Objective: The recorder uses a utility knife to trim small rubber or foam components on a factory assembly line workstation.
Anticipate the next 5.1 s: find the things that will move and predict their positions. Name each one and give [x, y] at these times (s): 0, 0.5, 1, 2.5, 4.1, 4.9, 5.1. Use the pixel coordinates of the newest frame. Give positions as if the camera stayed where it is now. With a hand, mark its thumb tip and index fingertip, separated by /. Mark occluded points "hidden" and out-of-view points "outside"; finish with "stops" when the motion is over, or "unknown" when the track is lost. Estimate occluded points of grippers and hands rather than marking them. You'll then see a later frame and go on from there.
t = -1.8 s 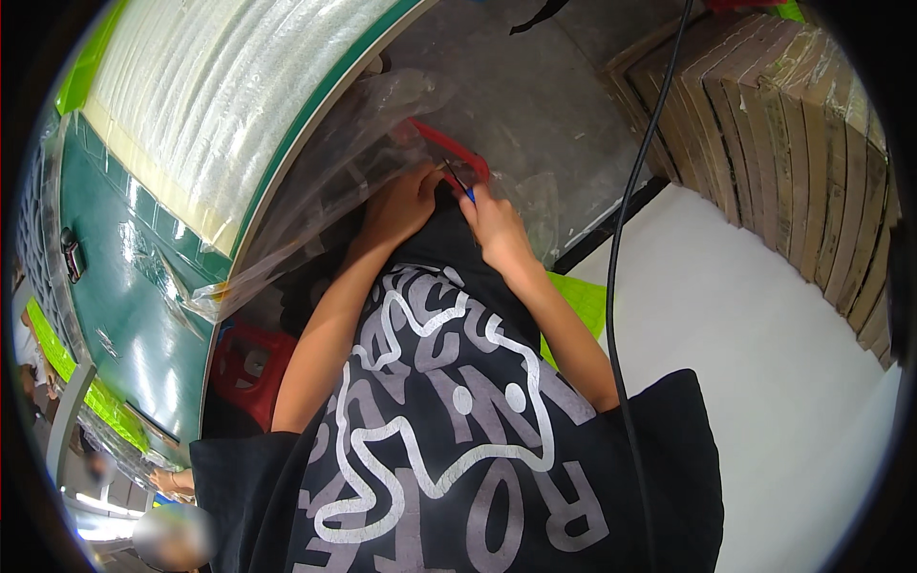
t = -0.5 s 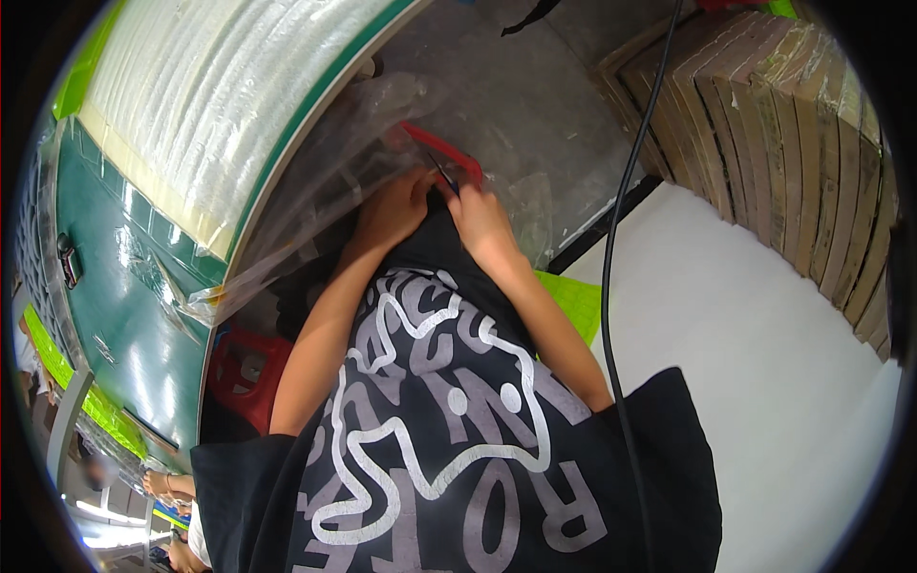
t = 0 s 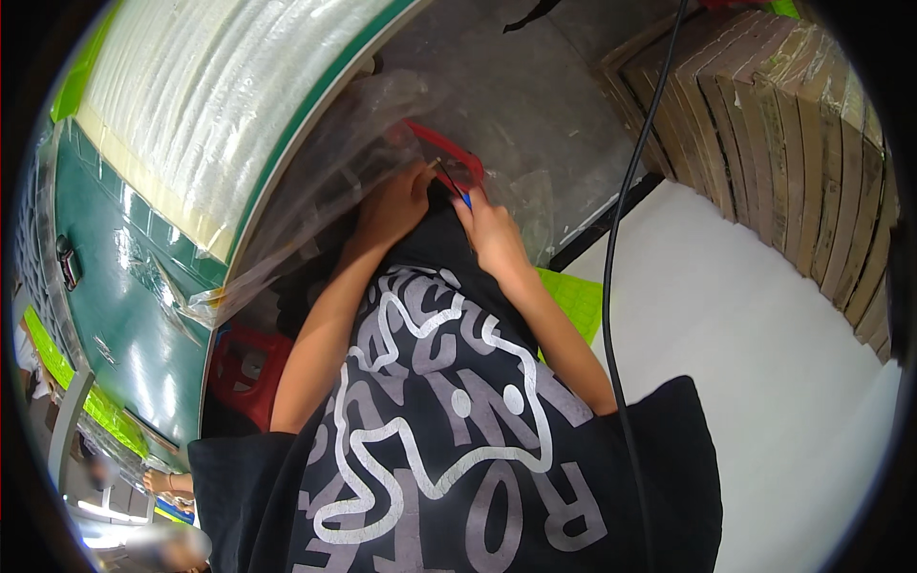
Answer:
blue utility knife: [464, 198] [460, 189] [456, 183] [516, 185] [469, 192] [482, 192] [477, 191]
small beige rubber stick: [433, 165] [434, 168] [430, 165] [464, 170] [435, 163] [456, 174] hidden
left hand: [428, 177]/[426, 178] [428, 175]/[426, 175] [429, 170]/[423, 174] [456, 181]/[458, 176] [432, 176]/[430, 176] [452, 180]/[450, 177] [445, 180]/[443, 174]
right hand: [454, 201]/[469, 200] [451, 195]/[467, 195] [445, 187]/[460, 185] [500, 189]/[502, 174] [456, 193]/[477, 200] [473, 193]/[480, 202] [466, 192]/[470, 201]

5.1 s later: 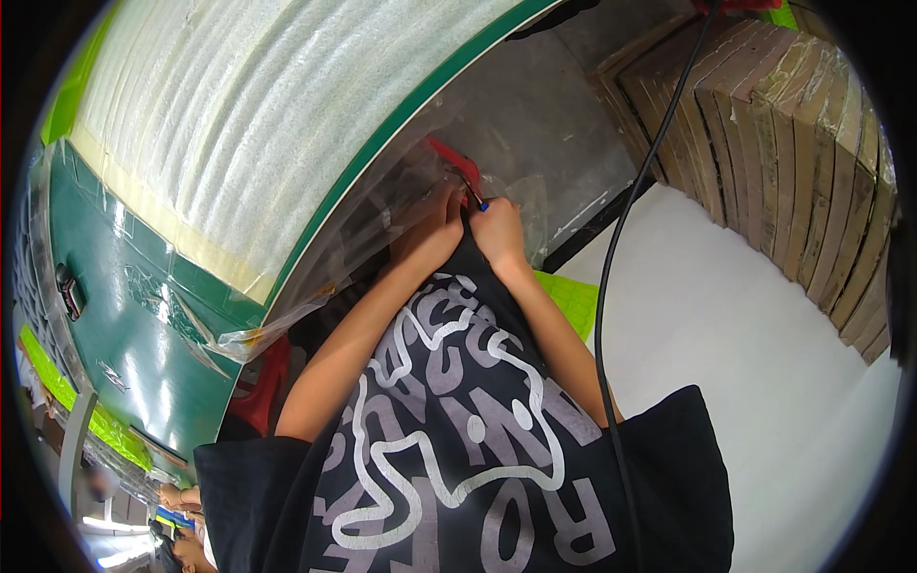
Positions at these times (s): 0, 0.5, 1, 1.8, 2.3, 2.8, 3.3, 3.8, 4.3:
blue utility knife: [483, 205] [472, 197] [473, 199] [463, 192] [460, 194] [469, 178] [476, 178] [493, 190] [511, 180]
left hand: [456, 198]/[452, 191] [451, 188]/[452, 181] [443, 189]/[443, 185] [436, 192]/[437, 185] [434, 184]/[429, 184] [431, 170]/[429, 173] [436, 168]/[435, 168] [442, 181]/[441, 182] [441, 182]/[441, 187]
right hand: [473, 206]/[476, 214] [466, 198]/[465, 189] [472, 203]/[470, 195] [458, 196]/[456, 193] [464, 201]/[465, 200] [460, 176]/[466, 179] [469, 158]/[473, 173] [472, 188]/[480, 181] [507, 174]/[494, 153]

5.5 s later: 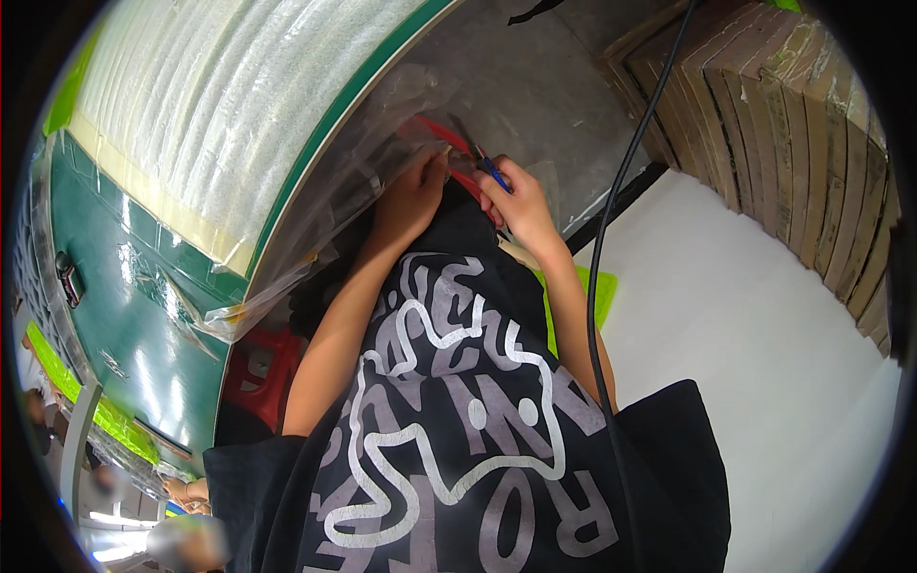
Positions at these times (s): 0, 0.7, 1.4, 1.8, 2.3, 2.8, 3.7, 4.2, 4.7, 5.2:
blue utility knife: [491, 170] [484, 186] [480, 184] [467, 177] [467, 174] [474, 174] [468, 172] [466, 168] [487, 166] [501, 178]
left hand: [442, 159]/[442, 164] [452, 168]/[451, 166] [445, 165]/[445, 161] [437, 164]/[436, 157] [435, 162]/[435, 159] [441, 160]/[443, 154] [435, 159]/[435, 154] [434, 155]/[433, 152] [443, 149]/[440, 145] [446, 160]/[444, 158]
right hand: [480, 173]/[485, 184] [468, 190]/[478, 191] [468, 186]/[479, 193] [457, 182]/[468, 184] [456, 177]/[467, 183] [459, 170]/[466, 174] [464, 174]/[471, 184] [459, 169]/[467, 171] [462, 169]/[464, 168] [500, 170]/[490, 184]

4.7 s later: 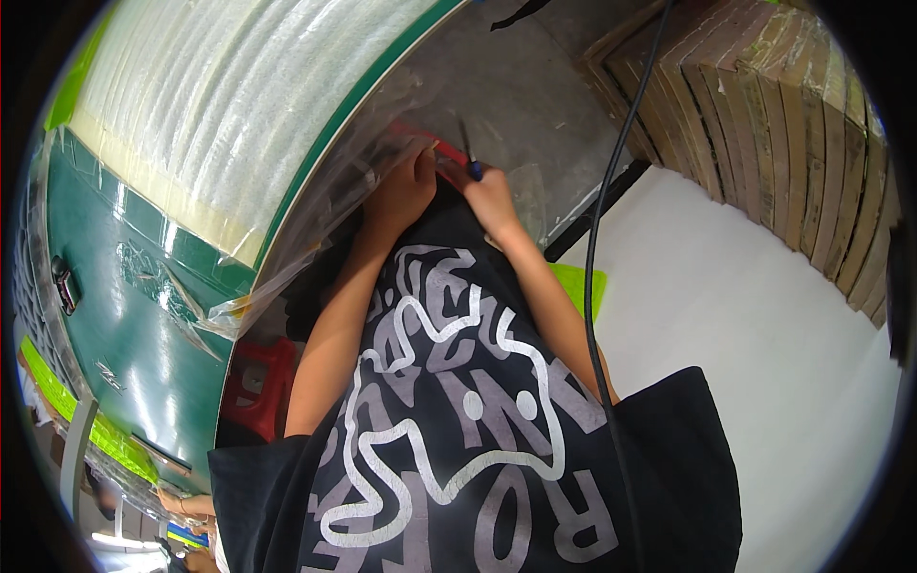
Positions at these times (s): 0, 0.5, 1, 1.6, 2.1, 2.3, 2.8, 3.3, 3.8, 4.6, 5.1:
blue utility knife: [474, 168] [489, 178] [479, 189] [471, 184] [468, 183] [468, 181] [466, 181] [465, 180] [456, 179] [448, 181] [441, 169]
left hand: [433, 152]/[429, 149] [437, 162]/[434, 161] [435, 163]/[432, 164] [433, 163]/[428, 165] [431, 161]/[427, 162] [433, 161]/[429, 161] [432, 159]/[430, 160] [430, 161]/[427, 160] [422, 166]/[422, 162] [420, 163]/[420, 158] [416, 155]/[412, 158]
right hand: [451, 171]/[453, 171] [489, 170]/[479, 184] [473, 183]/[470, 199] [466, 179]/[470, 195] [465, 184]/[468, 188] [467, 183]/[467, 190] [468, 182]/[467, 193] [465, 180]/[465, 186] [453, 175]/[459, 189] [441, 177]/[458, 190] [429, 164]/[451, 176]

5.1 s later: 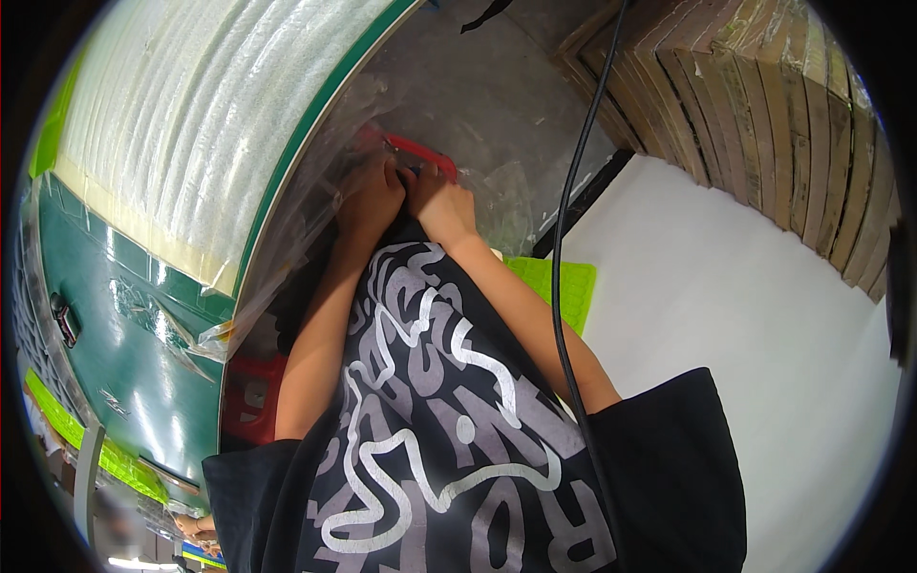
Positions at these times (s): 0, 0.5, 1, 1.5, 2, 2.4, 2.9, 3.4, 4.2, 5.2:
blue utility knife: [417, 176] [413, 159] [466, 169] [464, 173] [478, 176] [471, 173] [444, 185] [471, 167] [448, 176] [435, 164]
small beige rubber stick: hidden hidden [401, 150] [426, 152] [445, 154] [438, 153] [414, 165] [425, 174] [414, 166] [401, 161]
left hand: [390, 164]/[387, 168] [380, 152]/[378, 153] [396, 160]/[399, 172] [418, 160]/[429, 166] [435, 162]/[449, 184] [427, 160]/[443, 183] [409, 168]/[409, 180] [417, 179]/[419, 192] [407, 164]/[418, 187] [401, 166]/[402, 170]
right hand: [404, 172]/[427, 183] [403, 165]/[422, 168] [464, 167]/[471, 176] [453, 181]/[460, 178] [462, 179]/[474, 179] [455, 177]/[468, 181] [432, 186]/[439, 182] [459, 172]/[472, 173] [440, 182]/[440, 176] [435, 168]/[437, 162]

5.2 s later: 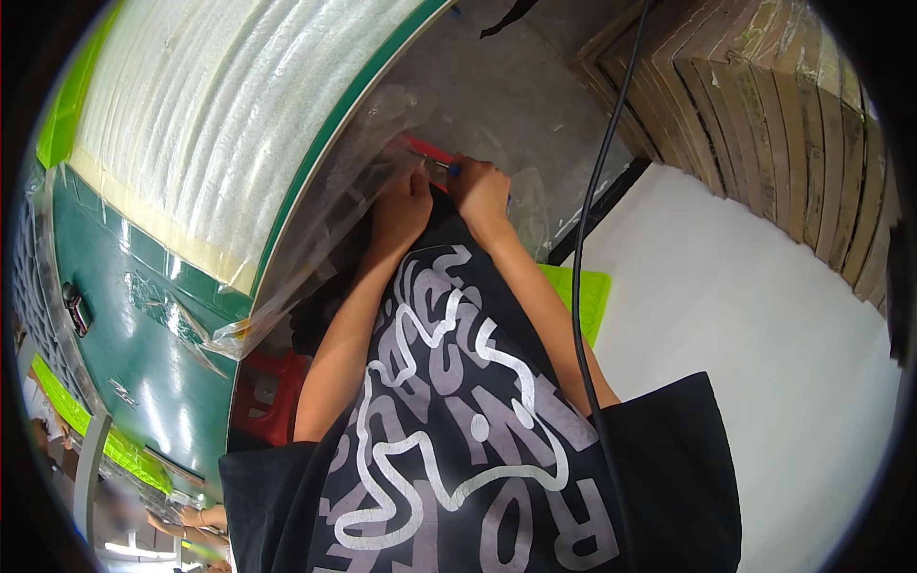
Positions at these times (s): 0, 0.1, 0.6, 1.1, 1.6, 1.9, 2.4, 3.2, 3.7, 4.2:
blue utility knife: [454, 169] [454, 165] [480, 172] [483, 178] [476, 184] [463, 175] [496, 172] [470, 187] [469, 189] [506, 162]
small beige rubber stick: [421, 165] [419, 162] [430, 167] [435, 168] [438, 172] [425, 168] [440, 170] [439, 170] [439, 172] [446, 174]
left hand: [421, 170]/[422, 174] [418, 167]/[419, 171] [425, 178]/[428, 189] [432, 181]/[434, 188] [434, 183]/[435, 188] [427, 181]/[423, 181] [437, 184]/[434, 183] stops
right hand: [455, 173]/[457, 167] [452, 169]/[456, 165] [478, 172]/[484, 182] [473, 182]/[477, 187] [470, 189]/[475, 194] [457, 179]/[461, 178] [488, 179]/[494, 187] [466, 189]/[463, 184] [462, 189]/[465, 193] [494, 158]/[502, 173]

